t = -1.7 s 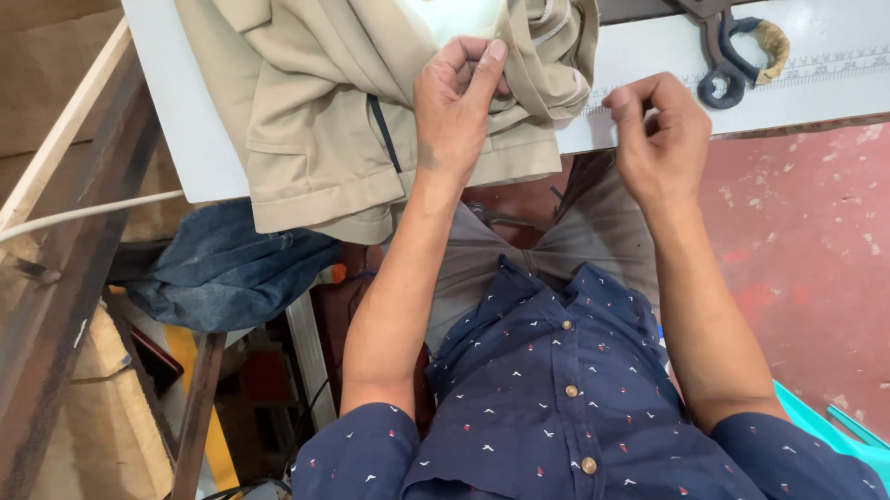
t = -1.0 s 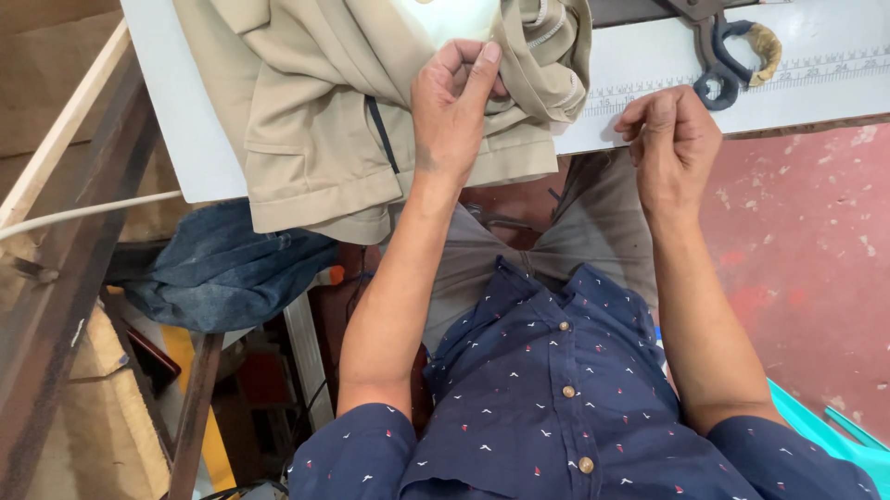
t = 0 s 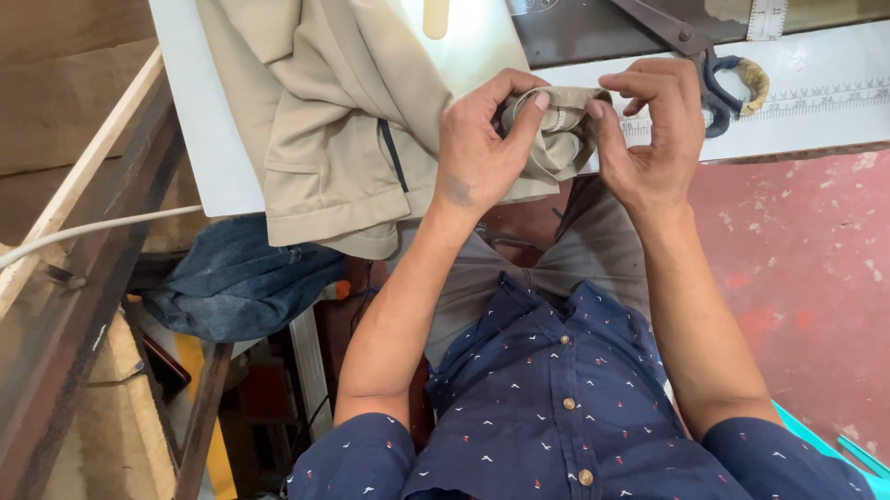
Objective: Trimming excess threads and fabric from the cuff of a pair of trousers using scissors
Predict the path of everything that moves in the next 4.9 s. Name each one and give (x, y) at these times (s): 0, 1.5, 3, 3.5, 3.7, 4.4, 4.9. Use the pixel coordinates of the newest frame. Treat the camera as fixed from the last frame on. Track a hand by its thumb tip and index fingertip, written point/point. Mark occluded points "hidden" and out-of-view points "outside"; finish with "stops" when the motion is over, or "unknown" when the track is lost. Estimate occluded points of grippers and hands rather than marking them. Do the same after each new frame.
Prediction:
left hand: (542, 95)/(550, 100) (546, 111)/(556, 114) (563, 139)/(572, 111) (570, 155)/(582, 108) (562, 163)/(577, 108) (556, 182)/(559, 157) (529, 175)/(546, 168)
right hand: (601, 95)/(607, 84) (612, 101)/(611, 101) (597, 110)/(603, 114) (621, 113)/(628, 116) (618, 118)/(640, 84) (619, 122)/(620, 124) (581, 154)/(578, 146)

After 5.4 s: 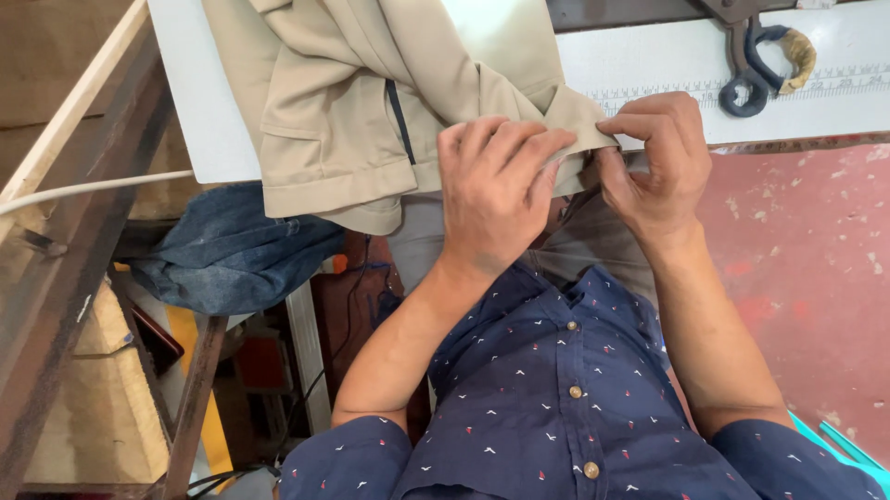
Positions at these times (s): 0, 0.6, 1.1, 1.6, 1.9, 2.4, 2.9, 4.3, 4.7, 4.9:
left hand: (560, 150)/(568, 136) (577, 141)/(578, 136) (580, 147)/(584, 142) (577, 153)/(586, 137) (579, 154)/(589, 138) (580, 152)/(586, 141) (582, 148)/(589, 143) (567, 160)/(578, 125) (565, 132)/(572, 119) (564, 120)/(565, 109)
right hand: (615, 135)/(608, 127) (637, 146)/(637, 140) (617, 144)/(622, 132) (607, 142)/(605, 132) (613, 145)/(613, 146) (647, 140)/(629, 152) (598, 138)/(602, 135) (601, 145)/(602, 152) (596, 149)/(611, 139) (608, 127)/(612, 139)

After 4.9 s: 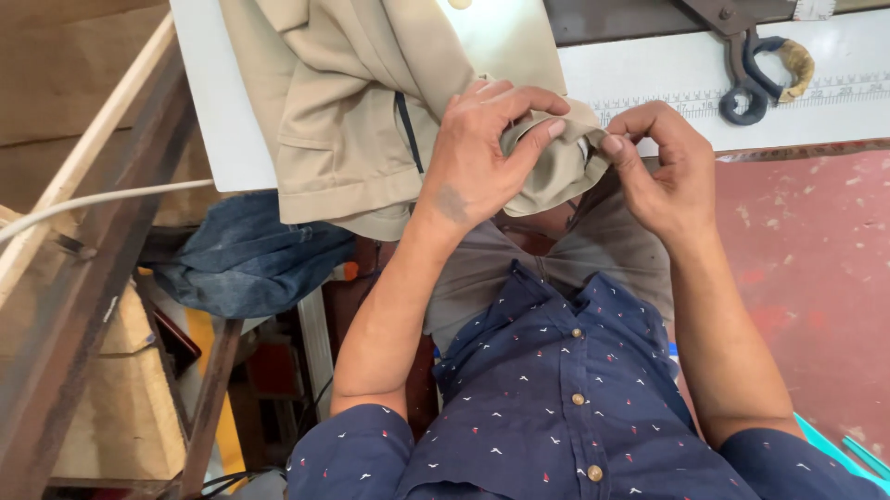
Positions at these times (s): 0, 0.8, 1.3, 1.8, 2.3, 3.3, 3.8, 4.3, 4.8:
beige trousers: (403, 82) (408, 83) (412, 81) (373, 91) (355, 95) (366, 98) (368, 101) stops
left hand: (564, 127)/(565, 116) (559, 98)/(535, 144) (551, 94)/(564, 43) (493, 137)/(490, 73) (476, 68)/(439, 95) (494, 64)/(459, 92) (551, 112)/(547, 74) (555, 148)/(550, 60) (558, 147)/(550, 58)
right hand: (609, 133)/(613, 145) (604, 156)/(613, 145) (566, 164)/(595, 124) (587, 144)/(592, 150) (570, 147)/(581, 158) (645, 71)/(645, 82) (560, 116)/(562, 93) (564, 115)/(567, 112) (601, 99)/(598, 114)

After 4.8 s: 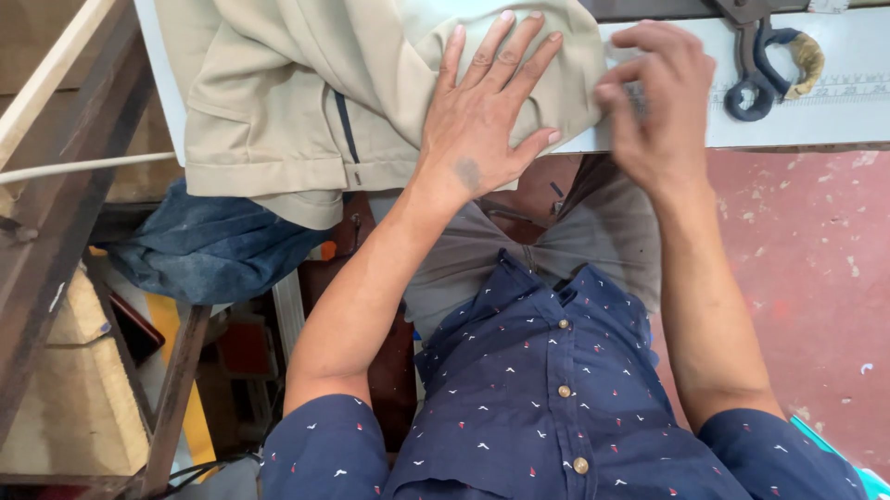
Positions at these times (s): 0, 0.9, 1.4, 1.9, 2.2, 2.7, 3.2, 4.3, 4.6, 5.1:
left hand: (560, 134)/(558, 35) (552, 91)/(541, 89) (543, 89)/(525, 114) (547, 101)/(533, 117) (550, 107)/(537, 112) (552, 109)/(538, 113) (552, 112)/(537, 115) (529, 67)/(491, 116) (494, 48)/(467, 107) (464, 42)/(455, 91)
right hand: (610, 83)/(606, 100) (581, 78)/(594, 80) (627, 57)/(611, 70) (657, 40)/(640, 80) (601, 73)/(606, 87) (618, 75)/(616, 70) (621, 72)/(623, 86) (545, 105)/(560, 103) (606, 98)/(591, 114) (576, 92)/(578, 105)

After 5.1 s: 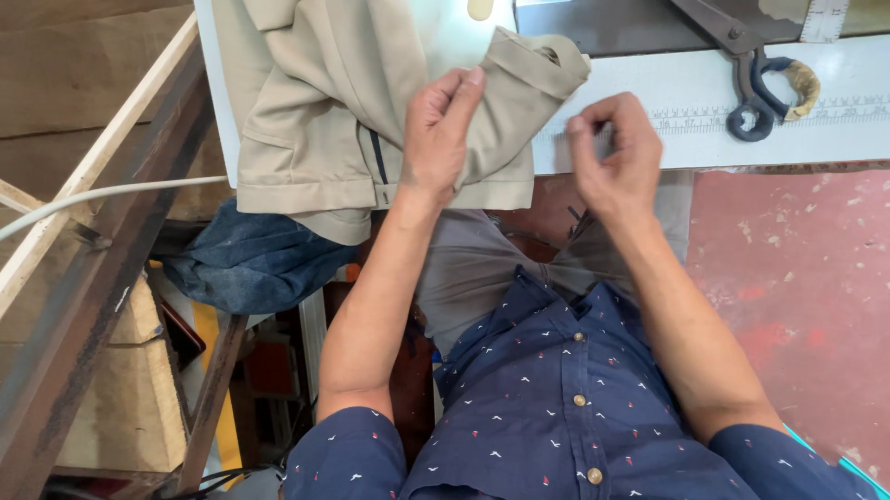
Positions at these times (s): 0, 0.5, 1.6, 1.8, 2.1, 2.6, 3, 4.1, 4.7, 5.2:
beige trousers: (382, 111) (384, 110) (346, 114) (339, 103) (329, 100) (326, 98) (332, 91) (331, 108) (345, 98) (358, 96)
left hand: (480, 76)/(472, 118) (547, 133)/(540, 96) (446, 145)/(437, 111) (339, 79)/(334, 65) (257, 28)/outside (337, 51)/(314, 12) (365, 50)/(345, 12) (454, 177)/(434, 130) (543, 102)/(528, 100) (548, 101)/(537, 113)
right hand: (583, 118)/(585, 129) (626, 87)/(604, 93) (586, 95)/(591, 104) (579, 78)/(580, 77) (566, 83)/(569, 78) (562, 94)/(567, 88) (554, 97)/(560, 86) (500, 108)/(497, 91) (551, 103)/(557, 68) (578, 105)/(580, 83)

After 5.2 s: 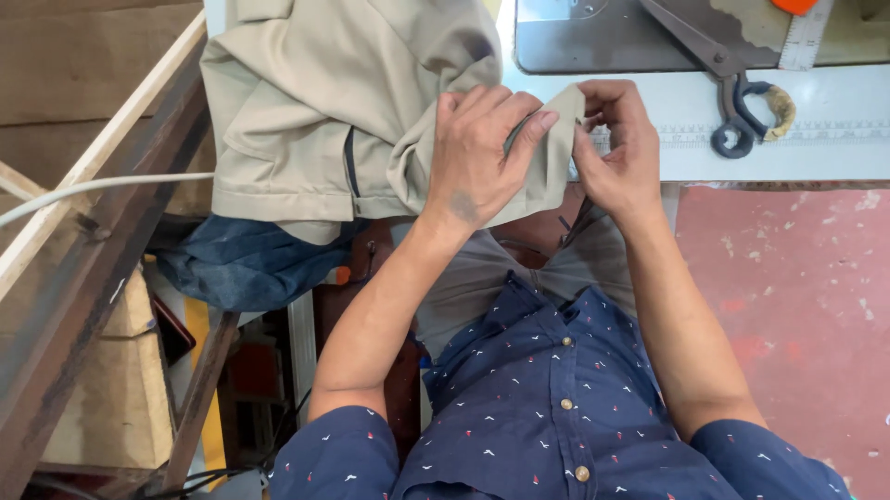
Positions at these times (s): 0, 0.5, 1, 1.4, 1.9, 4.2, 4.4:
beige trousers: (369, 103) (371, 104) (373, 105) (368, 108) (365, 119) hidden (398, 102)
left hand: (550, 115)/(537, 126) (550, 120)/(525, 144) (564, 127)/(546, 132) (558, 137)/(539, 134) (531, 124)/(515, 121) unknown
right hand: (576, 120)/(578, 100) (580, 117)/(576, 101) (609, 138)/(594, 155) (581, 148)/(609, 140) (573, 171)/(585, 179) (411, 257)/(434, 143) (452, 239)/(447, 161)

